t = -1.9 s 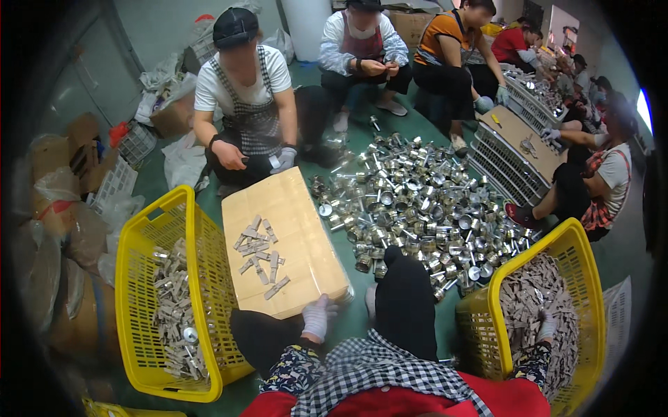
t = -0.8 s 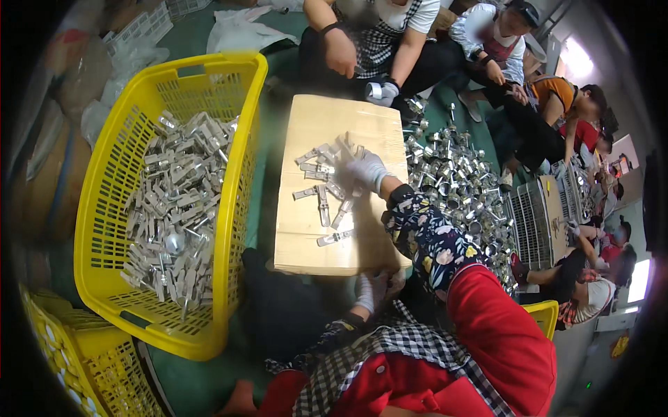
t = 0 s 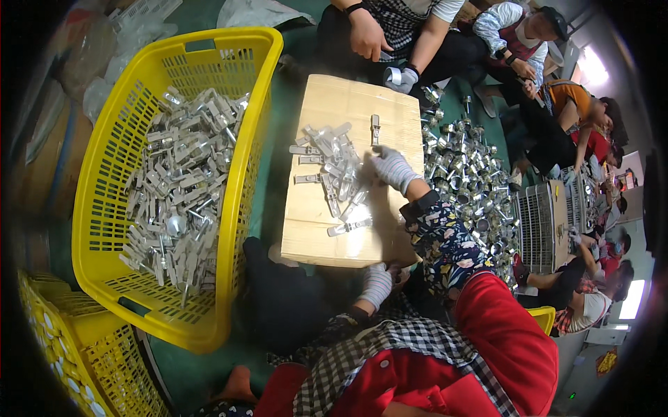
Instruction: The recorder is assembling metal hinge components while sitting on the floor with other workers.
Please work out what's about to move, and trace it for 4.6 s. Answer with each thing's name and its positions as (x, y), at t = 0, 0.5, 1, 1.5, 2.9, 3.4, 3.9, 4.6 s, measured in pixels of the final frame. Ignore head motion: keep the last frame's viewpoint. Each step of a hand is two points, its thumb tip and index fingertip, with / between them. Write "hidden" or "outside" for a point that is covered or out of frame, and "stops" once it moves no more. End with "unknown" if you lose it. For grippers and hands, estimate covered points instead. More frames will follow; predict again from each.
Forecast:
flat metal hinge piece: (375, 129) (375, 129) (375, 129) (375, 129) (407, 170) (340, 251) (423, 220) (395, 226)
left hand: (395, 265)/(387, 269) (401, 275)/(394, 271) (394, 263)/(392, 268) (378, 257)/(376, 256) (388, 256)/(384, 257) (385, 253)/(381, 245) (389, 253)/(386, 257) (391, 252)/(388, 259)
right hand: (366, 155)/(370, 146) (305, 167)/(294, 154) (422, 167)/(420, 154) (421, 236)/(425, 233) (402, 174)/(398, 164) (348, 257)/(348, 251) (435, 216)/(428, 208) (407, 224)/(405, 222)

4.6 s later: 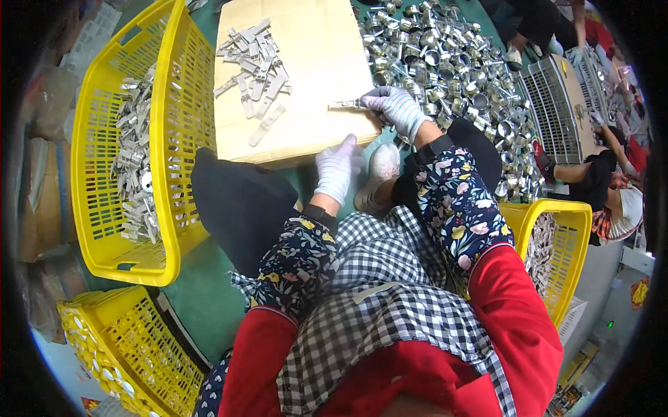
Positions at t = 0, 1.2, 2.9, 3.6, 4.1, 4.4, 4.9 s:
flat metal hinge piece: (267, 124) (267, 124) (281, 125) (347, 86) (346, 92) stops
left hand: (353, 135)/(357, 146) (355, 138)/(358, 148) (321, 147)/(342, 139) (351, 137)/(354, 145) (353, 137)/(358, 148) stops
right hand: (364, 100)/(365, 99) (362, 103)/(373, 102) (288, 129)/(288, 116) (360, 83)/(362, 82) (358, 87)/(360, 88) (359, 89)/(360, 88) (361, 88)/(370, 82)

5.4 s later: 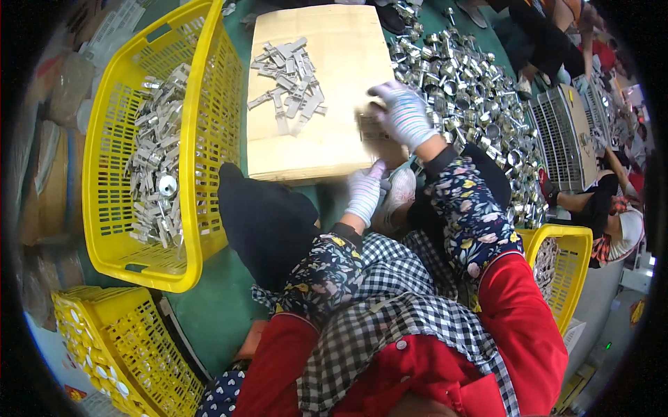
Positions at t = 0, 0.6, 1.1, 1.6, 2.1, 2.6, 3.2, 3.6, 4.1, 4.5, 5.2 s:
flat metal hinge piece: (306, 115) (294, 122) (373, 101) (372, 104) (371, 105) (372, 104) (378, 101) stops
flat metal hinge piece: (280, 114) (280, 114) (280, 114) (280, 114) (280, 114) (280, 114) (260, 117) (248, 119) (372, 79) (367, 89) (367, 92)
left hand: (385, 164)/(386, 173) (352, 165)/(367, 158) (380, 163)/(378, 171) (379, 163)/(380, 173) (379, 163)/(380, 176) (380, 161)/(383, 176) (383, 178)/(386, 165) (377, 177)/(380, 167) (378, 164)/(381, 176) stops
right hand: (376, 106)/(374, 94) (301, 118)/(299, 109) (385, 99)/(386, 98) (384, 101)/(385, 101) (382, 101)/(383, 101) (387, 100)/(389, 97) (263, 117)/(266, 112) (256, 138)/(251, 132) (382, 79)/(383, 75) (377, 88)/(382, 86) (377, 89)/(382, 89)

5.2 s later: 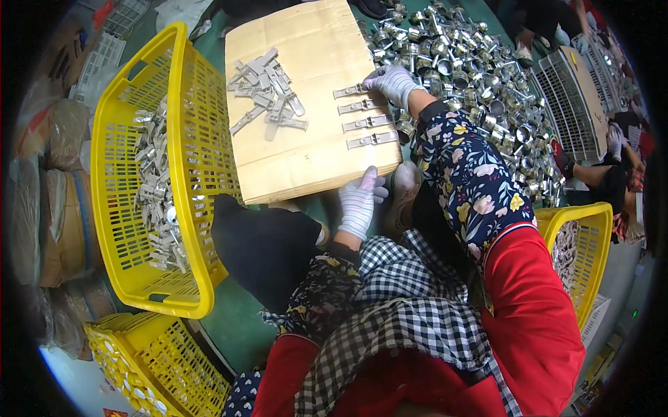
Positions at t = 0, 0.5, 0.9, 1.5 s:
left hand: (374, 168)/(379, 178) (375, 167)/(381, 178) (377, 166)/(386, 177) (382, 182)/(383, 171)
right hand: (363, 85)/(369, 83) (366, 85)/(377, 81) (370, 83)/(374, 69) (268, 130)/(265, 127)

